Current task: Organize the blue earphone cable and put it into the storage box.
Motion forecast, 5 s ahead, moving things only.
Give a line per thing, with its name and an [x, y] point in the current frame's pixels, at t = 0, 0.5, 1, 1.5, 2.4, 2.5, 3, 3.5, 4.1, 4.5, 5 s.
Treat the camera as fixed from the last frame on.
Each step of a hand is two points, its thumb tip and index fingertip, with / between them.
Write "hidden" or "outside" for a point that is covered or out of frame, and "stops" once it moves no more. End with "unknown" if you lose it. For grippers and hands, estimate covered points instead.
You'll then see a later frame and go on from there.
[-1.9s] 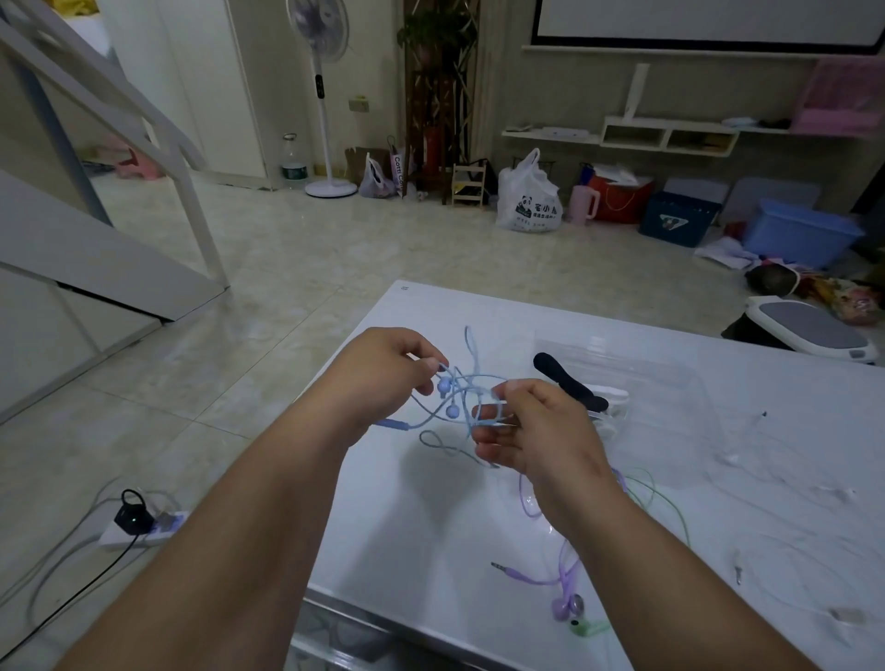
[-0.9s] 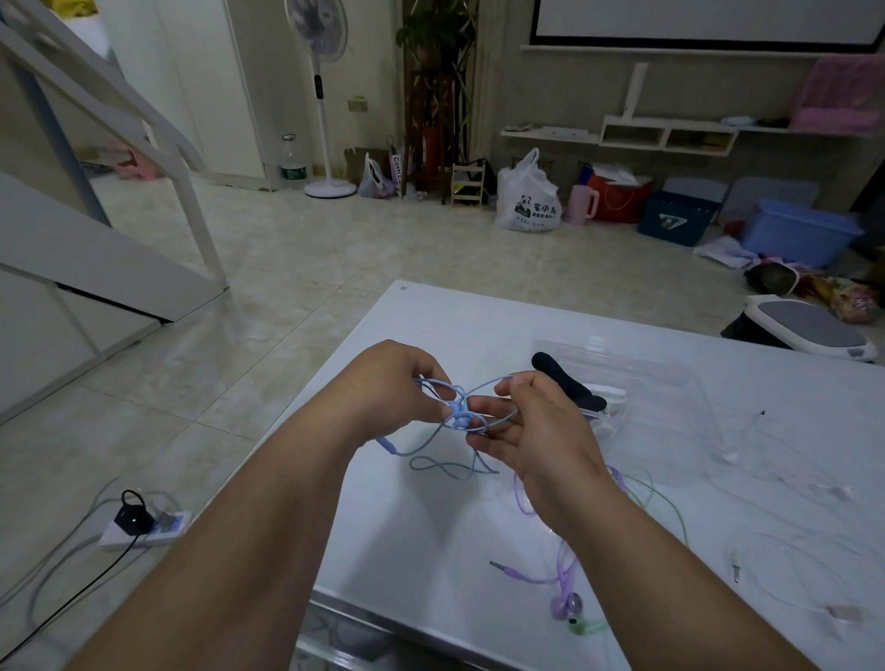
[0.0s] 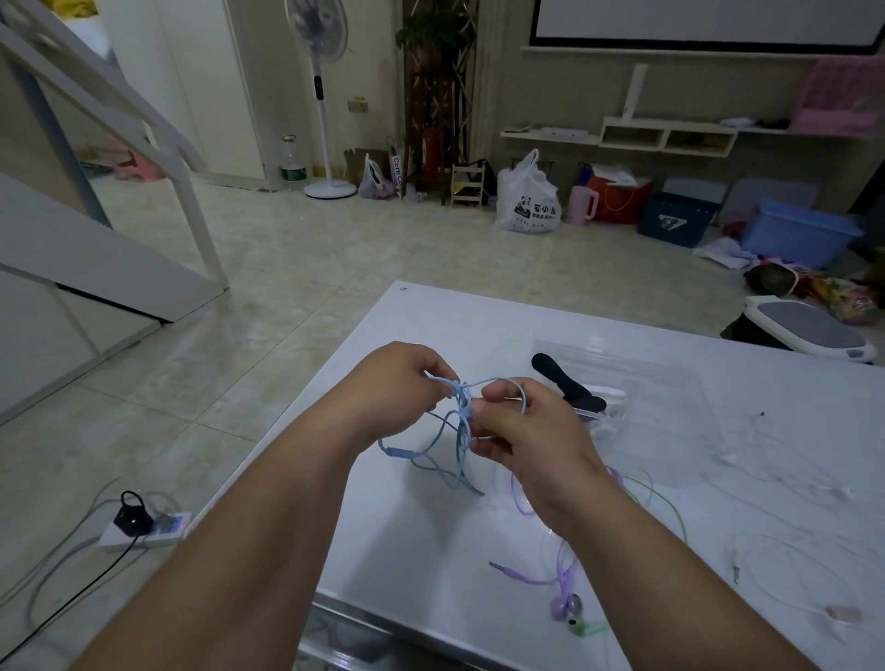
blue earphone cable: [459, 418] [456, 422] [455, 418] [448, 424] [458, 434] [459, 439] [461, 446] [460, 441] [443, 447] [442, 459] [454, 466]
left hand: [446, 381]/[459, 387] [439, 380]/[451, 389] [423, 358]/[436, 367] [428, 348]/[421, 356] [398, 385]/[431, 353] [405, 390]/[449, 351] [439, 400]/[486, 374] [470, 387]/[470, 394] [429, 322]/[435, 330] [415, 321]/[420, 321] [439, 399]/[466, 360]
right hand: [471, 407]/[479, 400] [493, 386]/[487, 394] [508, 391]/[492, 395] [515, 390]/[506, 413] [492, 385]/[480, 409] [491, 389]/[479, 416] [497, 384]/[487, 422] [501, 400]/[506, 425] [501, 415]/[499, 416] [505, 402]/[508, 424] [496, 380]/[488, 399]

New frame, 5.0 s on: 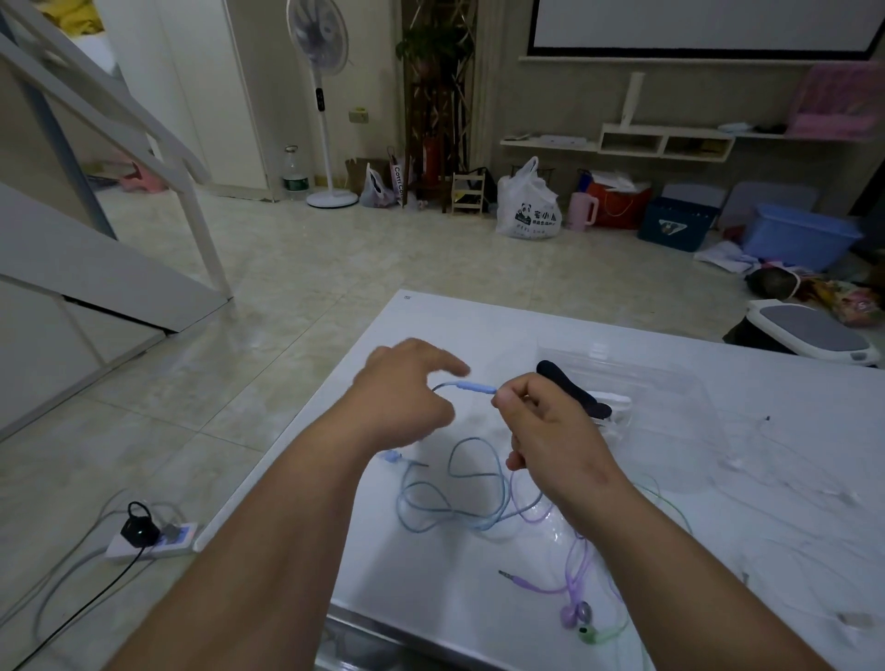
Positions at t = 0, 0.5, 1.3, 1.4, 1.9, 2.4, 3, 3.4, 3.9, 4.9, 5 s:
blue earphone cable: [463, 475] [472, 436] [460, 449] [462, 455] [462, 435] [484, 448] [478, 451] [468, 454] [470, 443] [482, 428] [483, 421]
left hand: [446, 407]/[473, 369] [385, 339]/[396, 343] [473, 371]/[466, 388] [477, 371]/[466, 391] [416, 311]/[417, 329] [437, 361]/[447, 377] [446, 347]/[428, 299] [427, 380]/[426, 391] [431, 348]/[436, 360] [405, 327]/[416, 317] [380, 325]/[391, 316]
right hand: [503, 388]/[495, 407] [525, 390]/[517, 410] [492, 393]/[470, 407] [485, 402]/[473, 429] [502, 424]/[492, 430] [508, 384]/[502, 389] [502, 382]/[495, 383] [512, 374]/[504, 375] [522, 408]/[518, 390] [492, 400]/[491, 411] [502, 397]/[501, 405]

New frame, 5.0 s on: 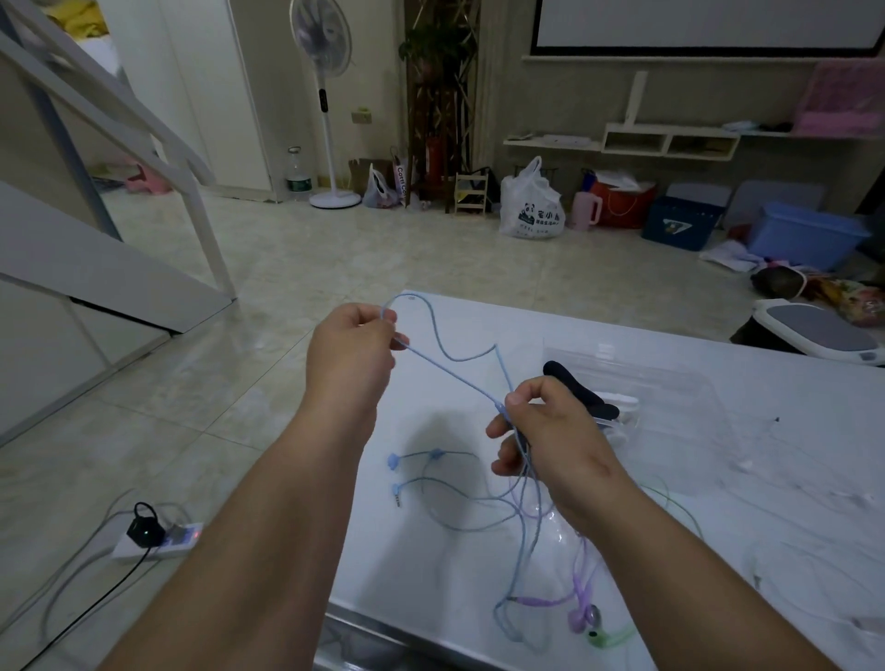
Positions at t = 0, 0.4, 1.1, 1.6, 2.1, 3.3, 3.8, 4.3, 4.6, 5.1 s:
blue earphone cable: [491, 422] [475, 450] [470, 373] [467, 400] [460, 434] [487, 384] [489, 389] [475, 382] [480, 394] [468, 417]
left hand: [387, 326]/[398, 316] [422, 356]/[460, 328] [358, 287]/[377, 305] [364, 384]/[382, 386] [456, 389]/[472, 371] [423, 322]/[421, 329] [480, 379]/[440, 379] [394, 325]/[400, 335] [424, 366]/[419, 384] [466, 376]/[462, 372]
right hand: [510, 399]/[508, 406] [507, 393]/[493, 395] [517, 396]/[510, 409] [531, 368]/[509, 385] [517, 373]/[492, 388] [541, 363]/[523, 383] [552, 357]/[539, 384] [526, 378]/[521, 409] [535, 372]/[524, 395] [533, 374]/[521, 394]

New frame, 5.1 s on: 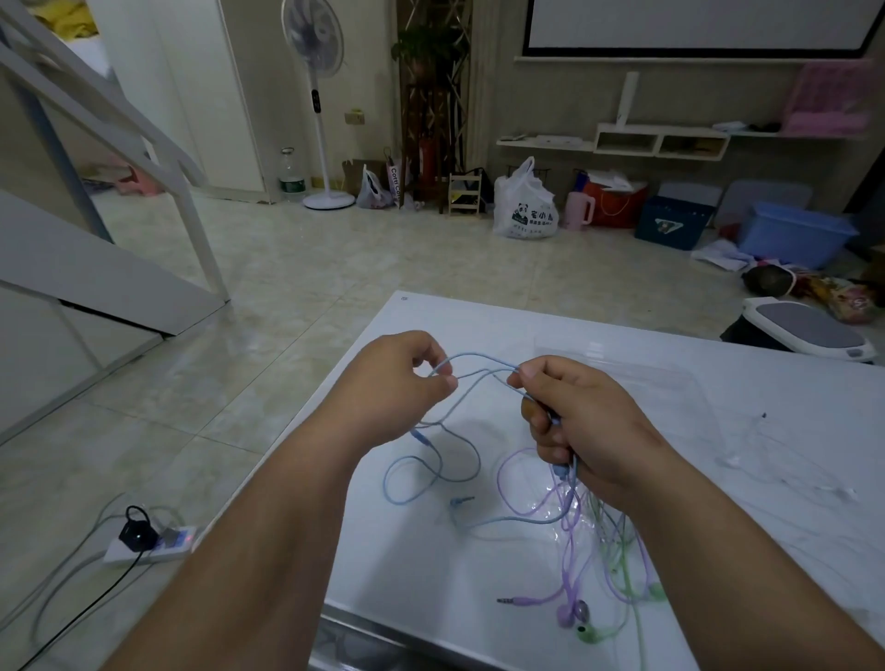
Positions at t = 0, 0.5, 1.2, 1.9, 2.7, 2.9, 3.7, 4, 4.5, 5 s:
blue earphone cable: [456, 415] [460, 408] [451, 403] [482, 407] [468, 402] [479, 394] [481, 383] [466, 380] [459, 387] [460, 379]
left hand: [455, 375]/[450, 371] [437, 324]/[436, 340] [352, 339]/[360, 349] [481, 370]/[481, 380] [396, 399]/[420, 353] [466, 407]/[494, 341] [433, 419]/[432, 427] [409, 385]/[401, 403] [432, 356]/[440, 360] [449, 349]/[454, 346]
right hand: [521, 372]/[508, 393] [523, 373]/[513, 393] [532, 370]/[520, 384] [519, 368]/[504, 389] [531, 370]/[510, 389] [523, 375]/[499, 388] [585, 334]/[563, 336] [581, 371]/[563, 351] [521, 423]/[529, 453] [516, 394]/[512, 420]

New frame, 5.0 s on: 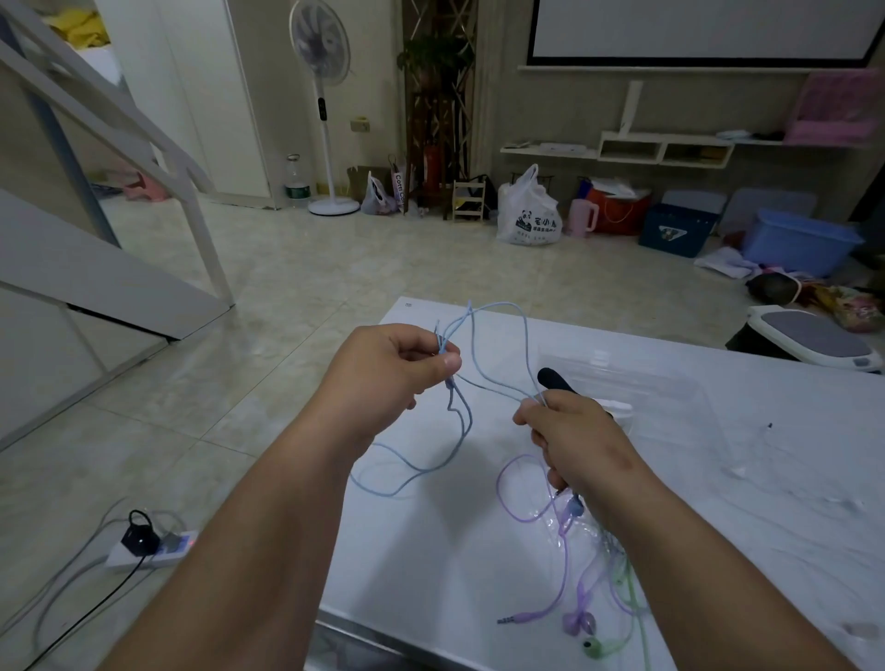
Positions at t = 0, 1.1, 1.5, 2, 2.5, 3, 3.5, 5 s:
blue earphone cable: [465, 387] [450, 382] [445, 376] [428, 371] [431, 403] [433, 416] [441, 416] [494, 442]
left hand: [455, 357]/[459, 354] [360, 309]/[379, 314] [344, 305]/[366, 339] [306, 301]/[347, 316] [349, 288]/[369, 284] [325, 326]/[332, 329] [361, 291]/[387, 330] [501, 363]/[462, 407]
right hand: [521, 403]/[517, 428] [512, 458]/[524, 482] [510, 419]/[549, 454] [506, 397]/[541, 456] [478, 470]/[502, 516] [487, 420]/[495, 483] [513, 426]/[495, 441] [506, 378]/[504, 387]

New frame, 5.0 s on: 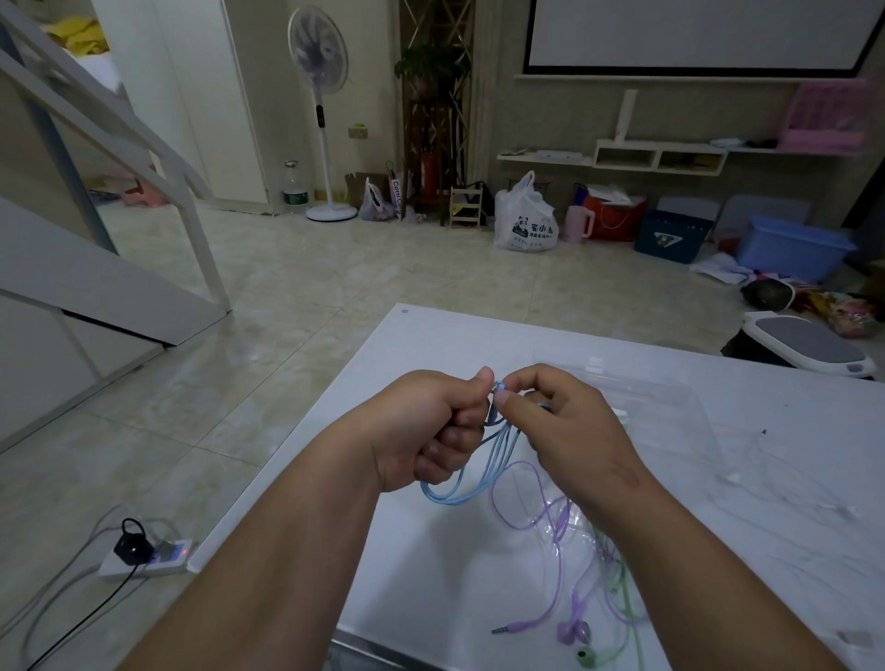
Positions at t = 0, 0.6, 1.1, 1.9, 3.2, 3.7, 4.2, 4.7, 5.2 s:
blue earphone cable: [487, 450] [486, 453] [494, 437] [506, 407] [470, 430] [477, 421] [517, 380] [499, 405] [466, 446]
left hand: [494, 370]/[456, 415] [495, 372]/[454, 416] [497, 403]/[495, 416] [469, 359]/[461, 375] [439, 388]/[454, 393] [431, 380]/[456, 381] [448, 346]/[443, 368] [478, 347]/[529, 389] [448, 399]/[480, 400]
right hand: [499, 385]/[498, 394] [496, 394]/[502, 408] [531, 391]/[527, 408] [562, 387]/[552, 405] [478, 439]/[482, 480] [486, 431]/[503, 477] [527, 400]/[530, 437] [491, 429]/[502, 467] [532, 448]/[519, 440]

